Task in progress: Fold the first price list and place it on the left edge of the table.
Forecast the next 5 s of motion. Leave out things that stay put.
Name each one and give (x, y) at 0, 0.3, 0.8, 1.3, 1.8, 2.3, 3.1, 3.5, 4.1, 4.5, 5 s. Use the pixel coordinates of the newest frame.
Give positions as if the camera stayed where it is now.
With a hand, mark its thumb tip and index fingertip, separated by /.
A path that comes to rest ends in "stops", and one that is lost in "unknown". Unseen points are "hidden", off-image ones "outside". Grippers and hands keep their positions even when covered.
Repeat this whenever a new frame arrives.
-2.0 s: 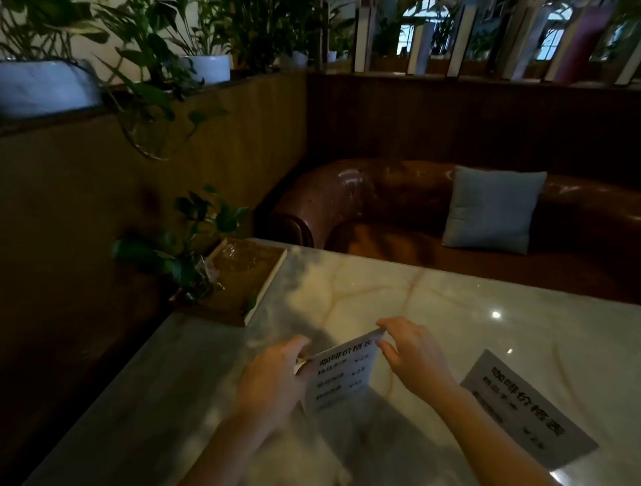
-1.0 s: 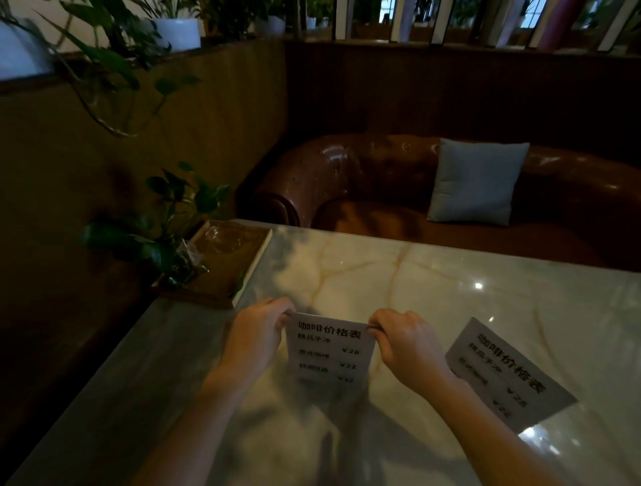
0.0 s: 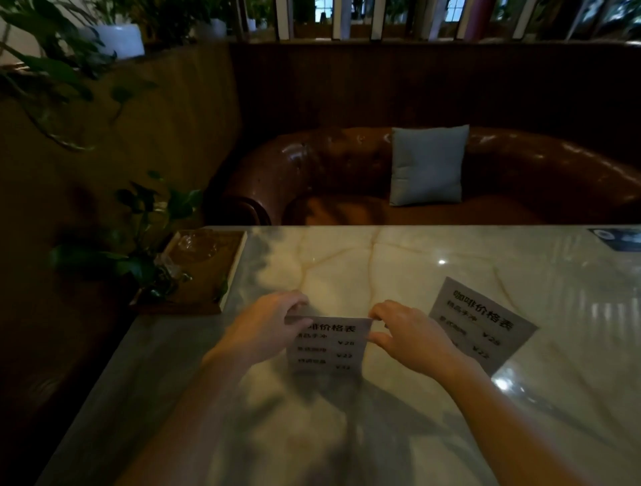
white coffee price list card: (479, 327) (479, 327) (479, 327) (482, 332) (480, 330) (495, 333) (497, 346) stops
left hand: (313, 314)/(312, 298) (365, 297)/(360, 276) (463, 286)/(455, 261) (456, 289)/(462, 271) (442, 276)/(448, 284) (460, 290)/(463, 299) (473, 317)/(469, 321) (466, 323)/(456, 304) (349, 311)/(338, 293) (315, 315)/(308, 310) (291, 318)/(293, 321)
right hand: (362, 327)/(364, 311) (408, 324)/(411, 296) (547, 320)/(553, 299) (523, 330)/(529, 320) (525, 323)/(525, 327) (552, 315)/(547, 321) (553, 325)/(548, 331) (538, 326)/(539, 306) (425, 317)/(426, 289) (359, 322)/(362, 304) (361, 319)/(359, 324)

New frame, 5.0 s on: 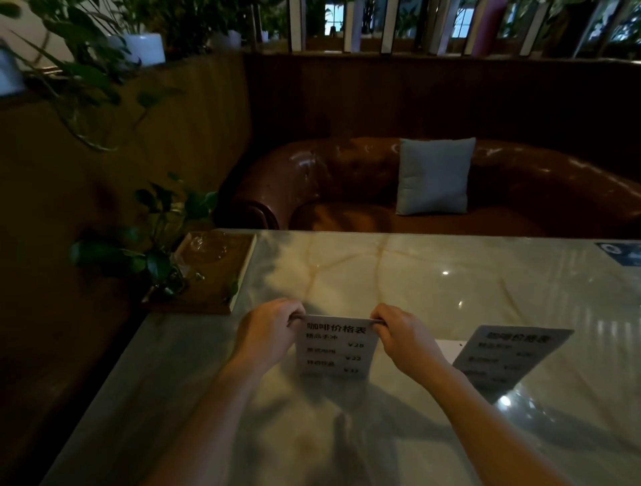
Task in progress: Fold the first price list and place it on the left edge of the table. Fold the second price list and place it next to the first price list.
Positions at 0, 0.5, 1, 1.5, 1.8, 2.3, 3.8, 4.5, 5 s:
white coffee price list card: (337, 347) (313, 352) (216, 384) (117, 432) (67, 461) (62, 465) (70, 458) stops
left hand: (304, 318)/(306, 321) (278, 333)/(277, 339) (181, 376)/(183, 384) (70, 440)/(66, 454) (10, 485)/outside outside (399, 313)/(392, 289) (489, 331)/(480, 313) (479, 324)/(478, 325)
right hand: (373, 321)/(371, 326) (346, 310)/(345, 314) (250, 322)/(247, 318) (146, 346)/(143, 349) (93, 370)/(94, 372) (85, 377)/(85, 381) (468, 310)/(468, 271) (558, 340)/(553, 314) (561, 327)/(561, 332)

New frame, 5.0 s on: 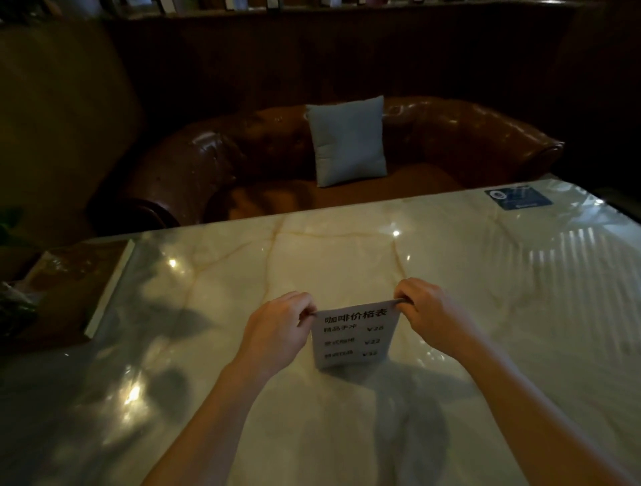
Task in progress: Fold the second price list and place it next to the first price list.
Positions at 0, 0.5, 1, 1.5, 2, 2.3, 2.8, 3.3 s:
white coffee price list card: (354, 334) (323, 331) (226, 344) (118, 375) (40, 385) (16, 391) (6, 408) (1, 408)
left hand: (315, 313)/(315, 315) (272, 319)/(271, 321) (131, 358)/(127, 359) outside outside outside outside outside
right hand: (399, 299)/(398, 305) (352, 283)/(352, 288) (220, 294)/(223, 296) (61, 333)/(68, 326) outside outside outside outside

